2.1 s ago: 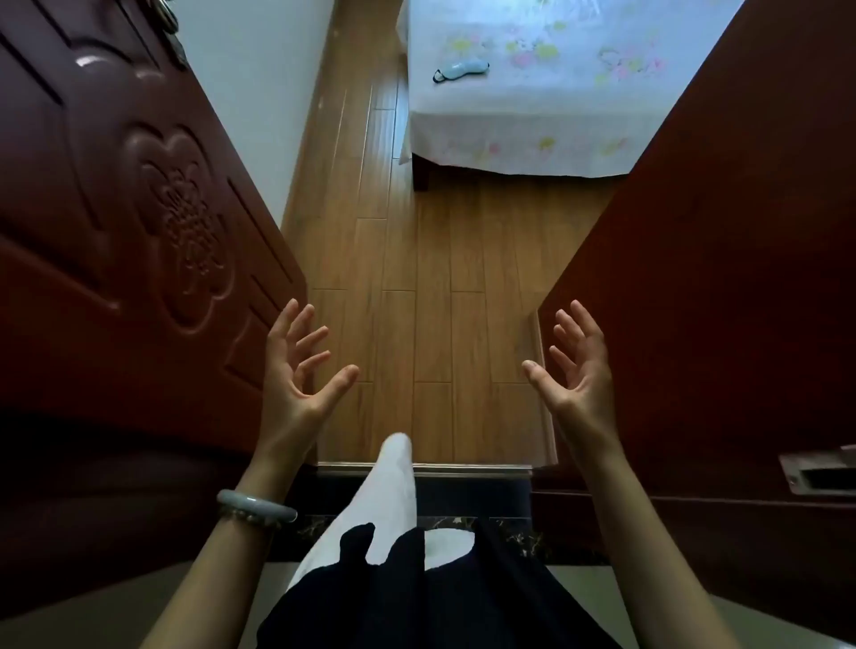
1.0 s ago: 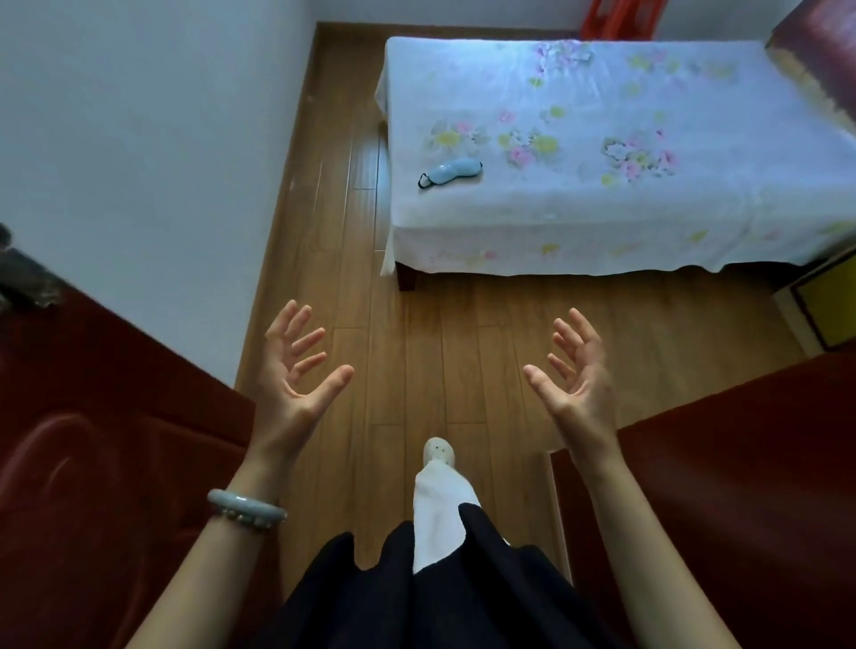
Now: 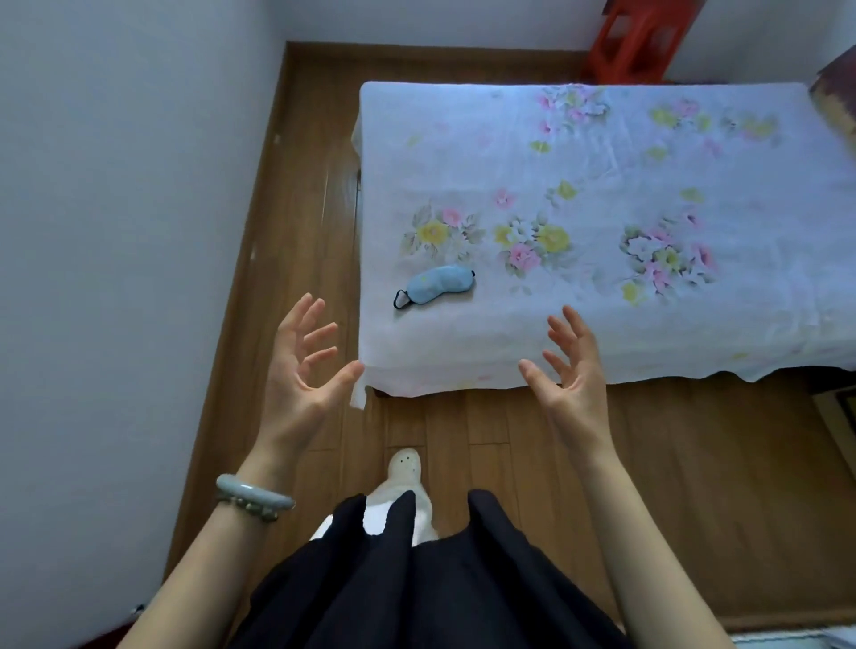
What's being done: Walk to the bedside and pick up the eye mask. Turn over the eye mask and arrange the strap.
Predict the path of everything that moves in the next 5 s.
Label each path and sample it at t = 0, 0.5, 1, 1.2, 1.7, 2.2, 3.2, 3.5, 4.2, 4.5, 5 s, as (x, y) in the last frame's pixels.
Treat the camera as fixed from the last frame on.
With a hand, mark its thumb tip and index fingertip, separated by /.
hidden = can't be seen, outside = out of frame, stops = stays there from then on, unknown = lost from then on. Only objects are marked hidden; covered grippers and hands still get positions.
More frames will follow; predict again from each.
blue and black eye mask: (440, 282) (440, 282) (440, 282) (440, 282) (440, 282) (440, 281) (434, 255) (441, 246) (443, 285) stops
left hand: (366, 362)/(316, 291) (414, 216)/(381, 167) (430, 183)/(396, 154) (433, 191)/(401, 169) (430, 235)/(406, 213) (430, 294)/(416, 274) (432, 243)/(438, 238) (433, 230)/(443, 233) (419, 281)/(419, 281) (424, 283)/(419, 271) (418, 285)/(421, 280)
right hand: (519, 361)/(559, 305) (520, 227)/(552, 186) (511, 188)/(527, 159) (502, 193)/(513, 165) (485, 229)/(494, 210) (468, 278)/(477, 273) (460, 248)/(454, 237) (476, 242)/(462, 249) (469, 273)/(467, 272) (460, 273)/(460, 265) (428, 284)/(426, 280)

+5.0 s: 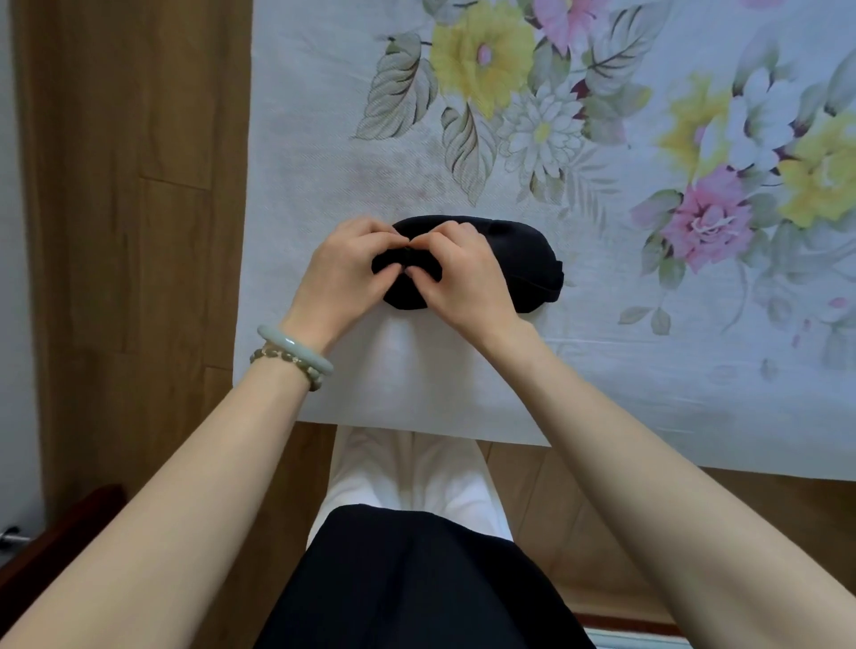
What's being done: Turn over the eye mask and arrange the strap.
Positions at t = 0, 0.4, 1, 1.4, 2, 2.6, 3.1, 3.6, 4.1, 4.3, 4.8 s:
blue and black eye mask: (465, 261) (468, 260) (471, 261) (475, 262) (473, 265) (479, 268) (475, 263) (476, 264) (476, 264) (479, 264) (485, 263)
left hand: (391, 265)/(403, 242) (394, 258)/(392, 220) (407, 268)/(414, 243) (411, 272)/(414, 244) (403, 277)/(412, 250) (405, 276)/(417, 249) (405, 247)/(403, 246) (432, 255)/(421, 242) (392, 249)/(390, 251) (435, 241)/(423, 246) (413, 241)/(401, 246)
right hand: (417, 270)/(418, 250) (403, 262)/(403, 235) (420, 267)/(420, 250) (431, 271)/(433, 240) (426, 277)/(428, 258) (424, 271)/(423, 248) (420, 266)/(419, 243) (424, 262)/(424, 250) (450, 268)/(449, 248) (453, 267)/(451, 250) (467, 267)/(467, 247)

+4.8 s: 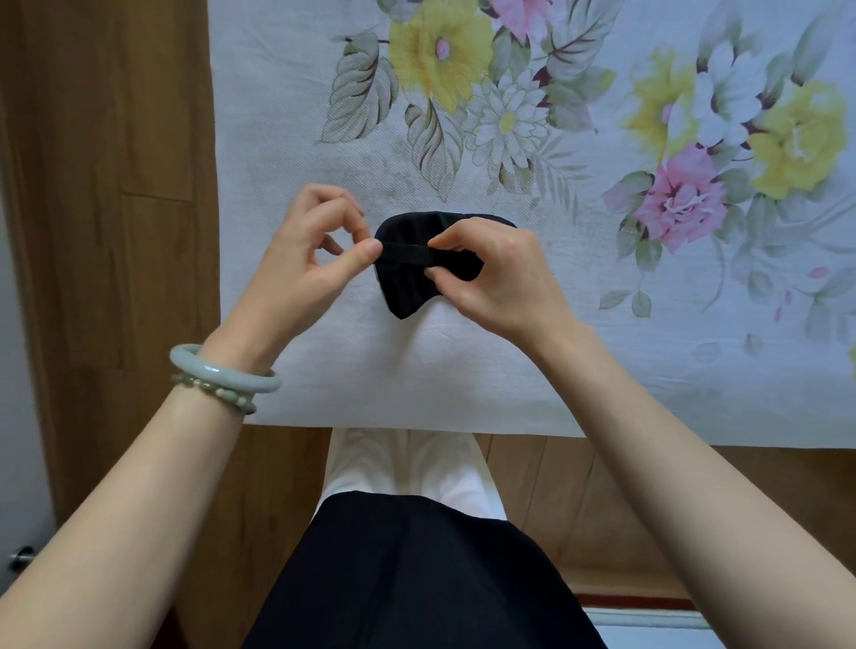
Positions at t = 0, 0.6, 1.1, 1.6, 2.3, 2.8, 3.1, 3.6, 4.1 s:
blue and black eye mask: (453, 260) (456, 261) (461, 260) (455, 257) (465, 261) (466, 261) (467, 262) (471, 258) (441, 260)
left hand: (380, 242)/(369, 248) (438, 255)/(418, 258) (380, 244)/(374, 253) (461, 258)/(450, 241) (365, 246)/(361, 246) (485, 262)/(474, 265) (435, 250)/(424, 256) (486, 303)/(465, 235) (351, 277)/(351, 263)
right hand: (438, 264)/(436, 244) (436, 263)/(440, 254) (476, 267)/(475, 251) (462, 267)/(463, 251) (496, 273)/(497, 255) (492, 272)/(492, 259) (513, 271)/(519, 256) (515, 272)/(508, 244) (529, 277)/(521, 262)

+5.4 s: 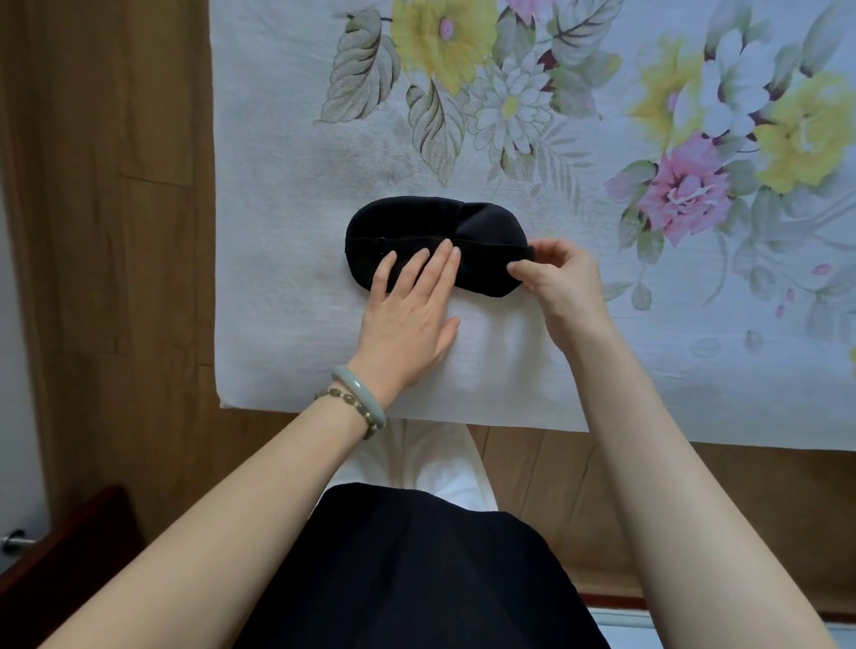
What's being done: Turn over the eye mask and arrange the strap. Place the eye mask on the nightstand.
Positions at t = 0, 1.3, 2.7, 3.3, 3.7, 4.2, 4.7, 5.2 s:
blue and black eye mask: (436, 245) (388, 242) hidden hidden hidden hidden hidden outside
left hand: (451, 316)/(445, 253) (355, 245)/(337, 257) unknown
right hand: (511, 271)/(512, 251) (432, 273)/(401, 238) unknown

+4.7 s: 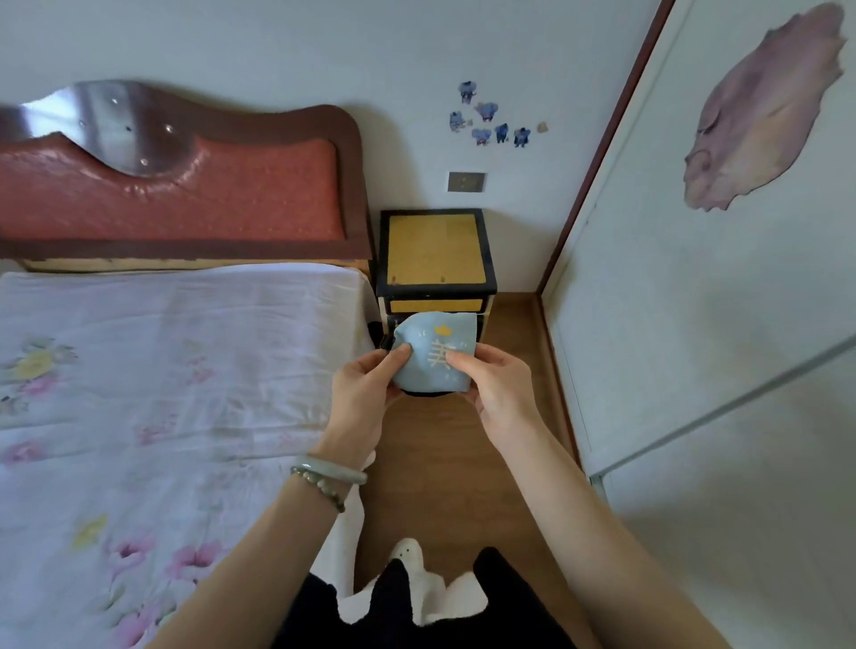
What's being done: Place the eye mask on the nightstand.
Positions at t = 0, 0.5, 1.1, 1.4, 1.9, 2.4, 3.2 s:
blue and black eye mask: (435, 352) (439, 239) (423, 173) (412, 165) (399, 192) (404, 218) (404, 214)
left hand: (409, 349)/(412, 360) (419, 236)/(422, 246) (408, 175)/(412, 183) (397, 173)/(401, 171) (387, 200)/(388, 197) (392, 222)/(387, 223) (405, 232)/(397, 220)
right hand: (443, 356)/(447, 343) (447, 239)/(450, 235) (430, 169)/(432, 163) (417, 159)/(426, 157) (404, 191)/(411, 190) (409, 217)/(412, 212) (407, 226)/(407, 213)

